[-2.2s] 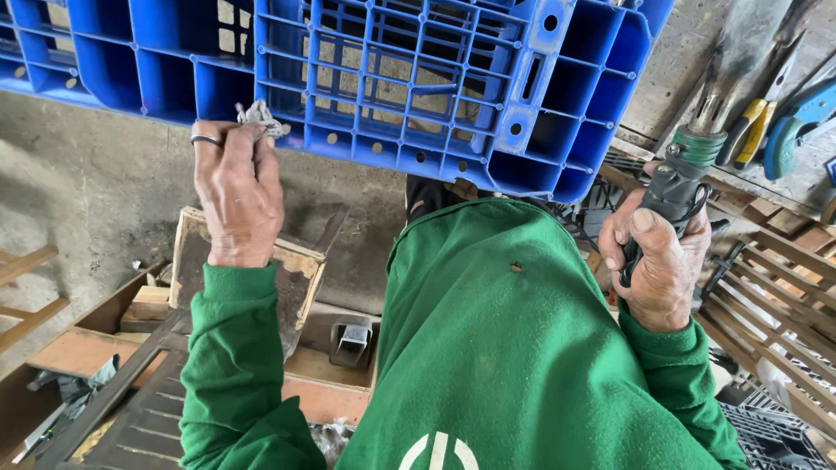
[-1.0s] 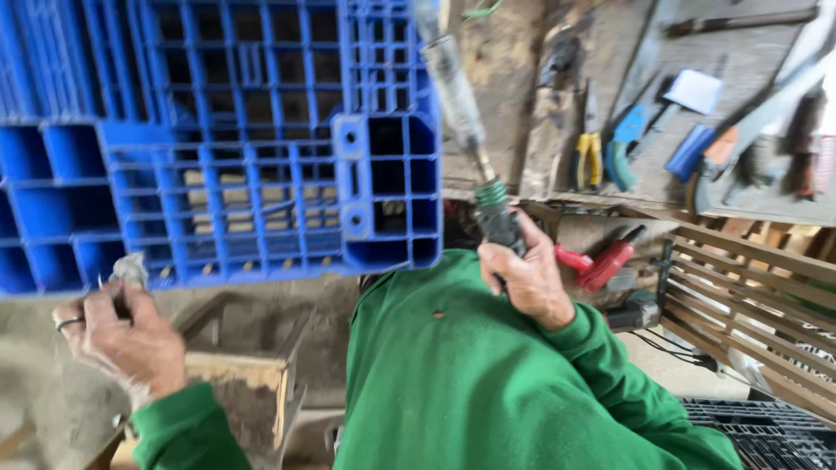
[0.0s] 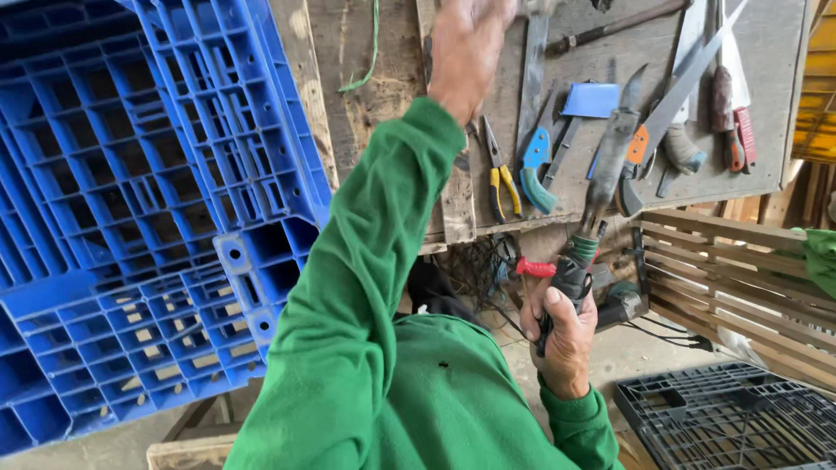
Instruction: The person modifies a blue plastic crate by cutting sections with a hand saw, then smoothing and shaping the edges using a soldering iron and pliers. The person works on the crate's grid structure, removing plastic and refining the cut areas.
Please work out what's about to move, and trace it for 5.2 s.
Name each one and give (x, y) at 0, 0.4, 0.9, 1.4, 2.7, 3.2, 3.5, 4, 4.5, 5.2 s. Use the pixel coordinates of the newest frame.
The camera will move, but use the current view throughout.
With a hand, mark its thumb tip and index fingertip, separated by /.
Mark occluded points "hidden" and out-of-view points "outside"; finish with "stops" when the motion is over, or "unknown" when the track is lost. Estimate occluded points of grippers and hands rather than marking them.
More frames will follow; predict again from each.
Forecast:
soldering iron with green and black handle: (584, 242) (564, 184) (345, 240) (361, 314) (430, 210) (440, 201) (440, 201) (440, 201) (440, 201) hidden
yellow and black long-nose pliers: (499, 172) (499, 172) (499, 172) (499, 172) (499, 172) (515, 177) (469, 214) (324, 331) (309, 321) (272, 306)
left hand: outside (372, 219)/(363, 207) (238, 305)/(236, 290) (268, 296)/(266, 292) (200, 308)/(207, 300) (164, 308)/(152, 293) (183, 306)/(171, 293) (262, 341)/(275, 313) (334, 313)/(346, 347) (299, 295)/(320, 323)
right hand: (552, 291)/(550, 284) (552, 232)/(546, 223) (350, 293)/(355, 267) (346, 360)/(362, 331) (421, 244)/(442, 224) (514, 206)/(528, 189) unknown

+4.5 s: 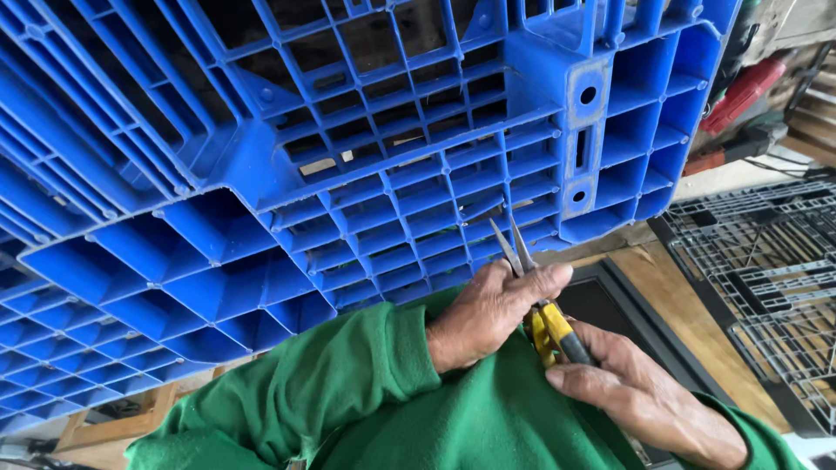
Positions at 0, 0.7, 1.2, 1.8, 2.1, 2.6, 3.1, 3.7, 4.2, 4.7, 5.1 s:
yellow and black long-nose pliers: (541, 304) (464, 284) (450, 273) (462, 276) (470, 278) (459, 269) (442, 279) (487, 292) (485, 289) (473, 271) (473, 300)
left hand: (557, 273)/(554, 295) (470, 239)/(516, 275) (472, 240)/(510, 276) (477, 246)/(492, 288) (481, 259)/(491, 305) (419, 260)/(403, 236) (424, 241)/(403, 253) (430, 268)/(419, 260) (482, 281)/(504, 318) (446, 272)/(477, 292) (414, 232)/(411, 217)
right hand: (560, 380)/(539, 355) (504, 343)/(501, 341) (459, 323)/(462, 322) (485, 340)/(473, 333) (487, 331)/(475, 334) (450, 330)/(463, 346) (450, 333)/(447, 344) (535, 335)/(505, 339) (529, 320)/(504, 342) (499, 324)/(498, 333) (487, 371)/(493, 351)

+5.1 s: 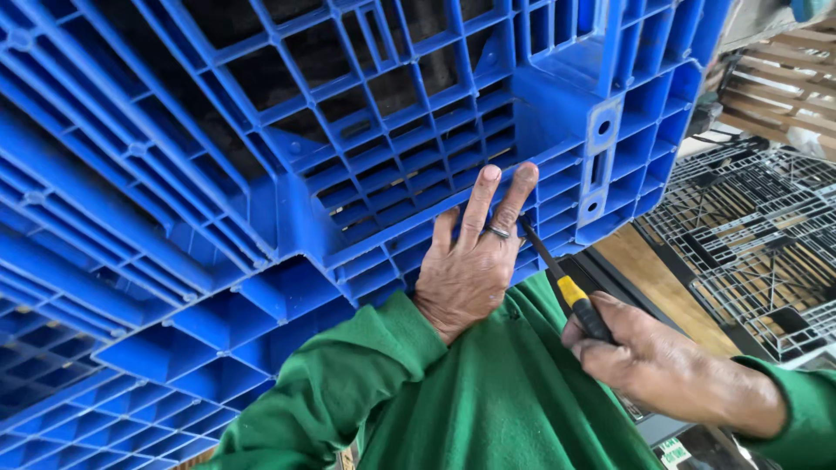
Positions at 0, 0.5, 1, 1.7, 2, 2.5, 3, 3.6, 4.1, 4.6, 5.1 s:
yellow and black long-nose pliers: (572, 291) (570, 285) (573, 278) (575, 280) (564, 275) (572, 275) (789, 219) (690, 217) (653, 224) (757, 201) outside
left hand: (513, 231)/(502, 215) (511, 230)/(501, 221) (507, 228)/(504, 201) (513, 226)/(506, 200) (511, 225)/(508, 196) (510, 222)/(512, 190) (550, 281)/(588, 266) (520, 260)/(522, 235) (545, 227)/(534, 218) (576, 277)/(544, 272) (561, 282)/(536, 278)
right hand: (583, 355)/(579, 336) (574, 353)/(593, 333) (606, 363)/(621, 338) (583, 357)/(608, 319) (583, 358)/(581, 340) (604, 321)/(579, 318) (755, 282)/(742, 245) (682, 260)/(681, 233) (616, 263)/(642, 241) (726, 235)/(716, 206) outside

